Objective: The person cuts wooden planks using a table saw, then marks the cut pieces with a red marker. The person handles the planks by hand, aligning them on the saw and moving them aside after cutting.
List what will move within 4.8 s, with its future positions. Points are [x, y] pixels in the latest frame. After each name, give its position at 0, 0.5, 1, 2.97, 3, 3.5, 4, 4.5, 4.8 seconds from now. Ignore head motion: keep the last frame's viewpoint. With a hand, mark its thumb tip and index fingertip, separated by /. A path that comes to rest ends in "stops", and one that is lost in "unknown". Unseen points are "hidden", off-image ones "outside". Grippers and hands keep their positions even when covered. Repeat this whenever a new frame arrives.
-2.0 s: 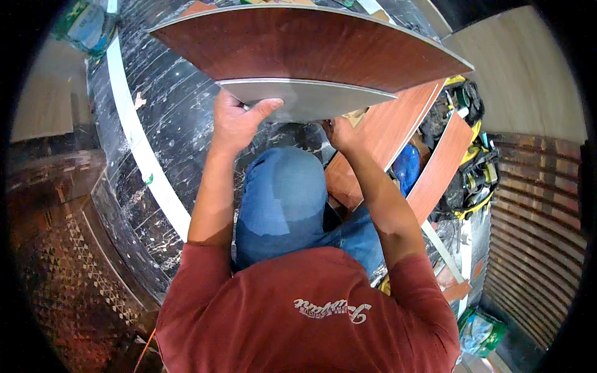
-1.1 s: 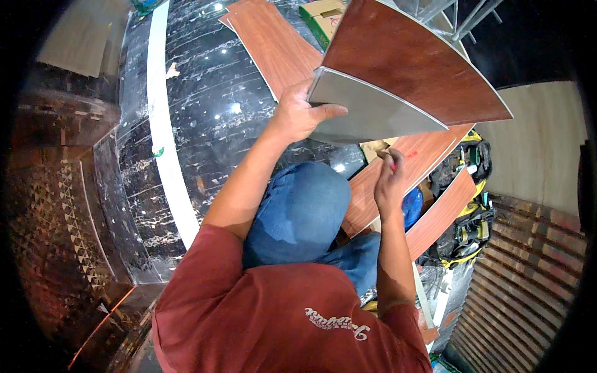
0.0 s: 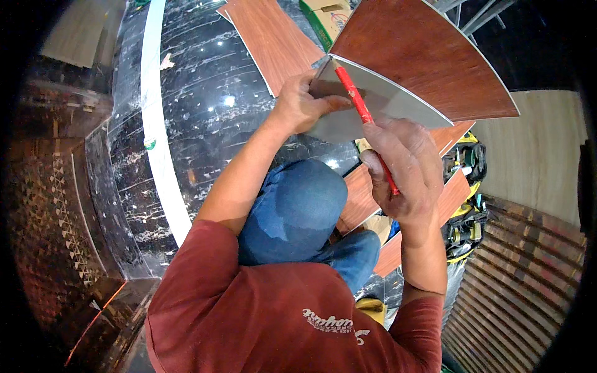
short grey-backed plank: [375, 105] [363, 106] [364, 96] [333, 104] [335, 104] [312, 108] [300, 100] [305, 104] [298, 106]
long reddish wood-grain plank: [415, 63] [405, 65] [394, 56] [409, 84] [414, 84] [440, 131] [395, 169] stops
reddish wood-grain plank: [451, 200] [451, 200] [451, 200] [451, 200] [451, 200] [451, 200] [451, 200] [479, 247] [493, 259]
red carpenter pencil: [364, 114] [392, 122] [357, 109] [463, 150] [453, 153] [456, 168] [433, 208] [427, 250] [433, 259]
left hand: [344, 103]/[336, 89] [347, 105]/[341, 83] [336, 96]/[337, 83] [303, 93]/[296, 71] [306, 93]/[299, 70] [283, 91]/[275, 80] [270, 80]/[266, 67] [275, 83]/[269, 69] [265, 90]/[256, 83]
right hand: [362, 152]/[369, 126] [387, 164]/[398, 140] [362, 151]/[368, 128] [450, 137]/[448, 124] [443, 142]/[442, 129] [455, 157]/[448, 163] [423, 196]/[428, 202] [414, 235]/[417, 241] [423, 248]/[420, 251]

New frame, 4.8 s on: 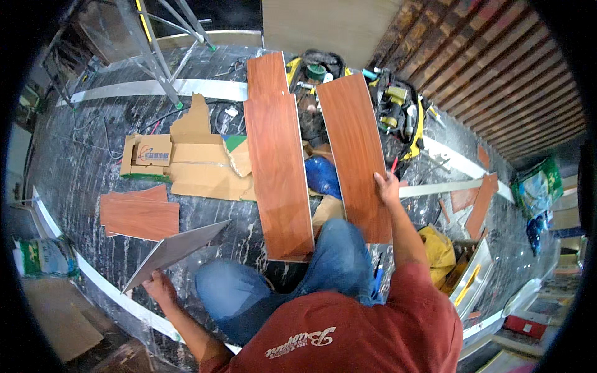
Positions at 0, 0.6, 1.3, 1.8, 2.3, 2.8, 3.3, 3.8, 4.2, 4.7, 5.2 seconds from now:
short grey-backed plank: [175, 249] [188, 264] [190, 266] [190, 272] [194, 266] [178, 253] [177, 237] [189, 218] [186, 221] [181, 225] [185, 221]
reddish wood-grain plank: [357, 154] [332, 122] [205, 185] [155, 236] [145, 194] [68, 272] [149, 222] [161, 190] [145, 200] stops
red carpenter pencil: [394, 166] [408, 159] [301, 126] [155, 211] [149, 236] [81, 263] [85, 167] [229, 210] [225, 216] [224, 199] [214, 201]
left hand: [152, 272]/[149, 269] [177, 275]/[172, 278] [180, 279]/[174, 278] [179, 282]/[175, 279] [175, 276]/[175, 274] [170, 263]/[162, 260] [167, 253]/[159, 246] [166, 251]/[159, 246] [163, 248]/[157, 243] [169, 246]/[161, 242] [198, 240]/[184, 237]
right hand: [374, 174]/[378, 176] [389, 178]/[392, 172] [303, 176]/[317, 167] [180, 213]/[183, 209] [172, 245]/[172, 239] [115, 259]/[113, 252] [107, 207]/[95, 161] [227, 226]/[218, 206] [223, 227]/[216, 213] [221, 221]/[217, 215] [212, 224]/[207, 210]

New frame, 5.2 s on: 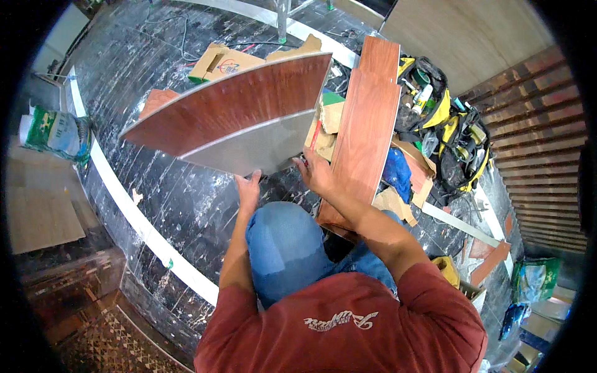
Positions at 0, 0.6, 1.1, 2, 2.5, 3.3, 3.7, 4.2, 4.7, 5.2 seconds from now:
short grey-backed plank: [261, 146] [277, 131] [283, 125] [264, 145] [262, 142] [268, 125] [267, 123] [260, 133] [258, 132] [277, 127]
reddish wood-grain plank: [238, 104] [276, 76] [292, 62] [250, 95] [247, 95] [266, 68] [264, 65] [244, 80] [230, 84] [279, 67]
red carpenter pencil: [313, 140] [321, 135] [319, 145] [316, 144] [324, 133] [222, 170] [214, 165] [238, 182] [312, 107] [322, 122]
left hand: [261, 171]/[243, 163] [267, 168]/[241, 163] [261, 164]/[242, 155] [236, 158]/[218, 144] [237, 155]/[228, 147] [243, 147]/[234, 137] [242, 145]/[233, 135] [233, 148]/[226, 140] [240, 155]/[230, 150] [265, 166]/[237, 161]
right hand: [299, 161]/[300, 146] [299, 153]/[302, 149] [307, 151]/[308, 146] [299, 149]/[300, 142] [308, 141]/[308, 124] [252, 202]/[225, 186] [244, 192]/[217, 179] [265, 208]/[251, 197] [296, 124]/[304, 101] [303, 128]/[304, 112]

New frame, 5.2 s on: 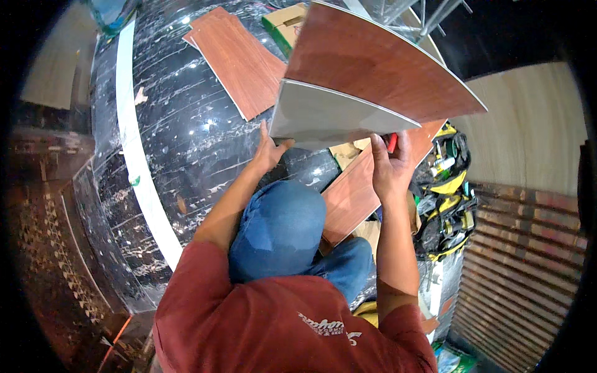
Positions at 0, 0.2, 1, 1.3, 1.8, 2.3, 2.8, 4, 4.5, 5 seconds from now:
short grey-backed plank: [334, 117] [333, 119] [344, 106] [335, 105] [330, 106] [335, 112] [333, 108] [331, 101] [347, 119] [350, 122]
reddish wood-grain plank: [373, 70] [382, 74] [386, 57] [375, 53] [364, 53] [372, 64] [366, 60] [378, 51] [435, 83] [444, 87]
red carpenter pencil: [392, 143] [394, 144] [383, 136] [384, 129] [380, 129] [353, 141] [349, 142] [386, 127] hidden hidden
left hand: [291, 141]/[265, 121] [292, 141]/[265, 119] [319, 106]/[299, 79] [314, 100]/[299, 83] [304, 88]/[300, 79] [311, 97]/[303, 75] [308, 94]/[301, 73] [280, 103]/[287, 95] [269, 149]/[266, 137] [273, 147]/[268, 138]
right hand: [374, 137]/[382, 125] [375, 136]/[384, 122] [363, 128]/[370, 117] [362, 121]/[369, 113] [360, 123]/[368, 121] [333, 143]/[338, 139] [333, 143]/[338, 139] [367, 122]/[378, 112] [386, 132]/[390, 119] [388, 135]/[392, 118]

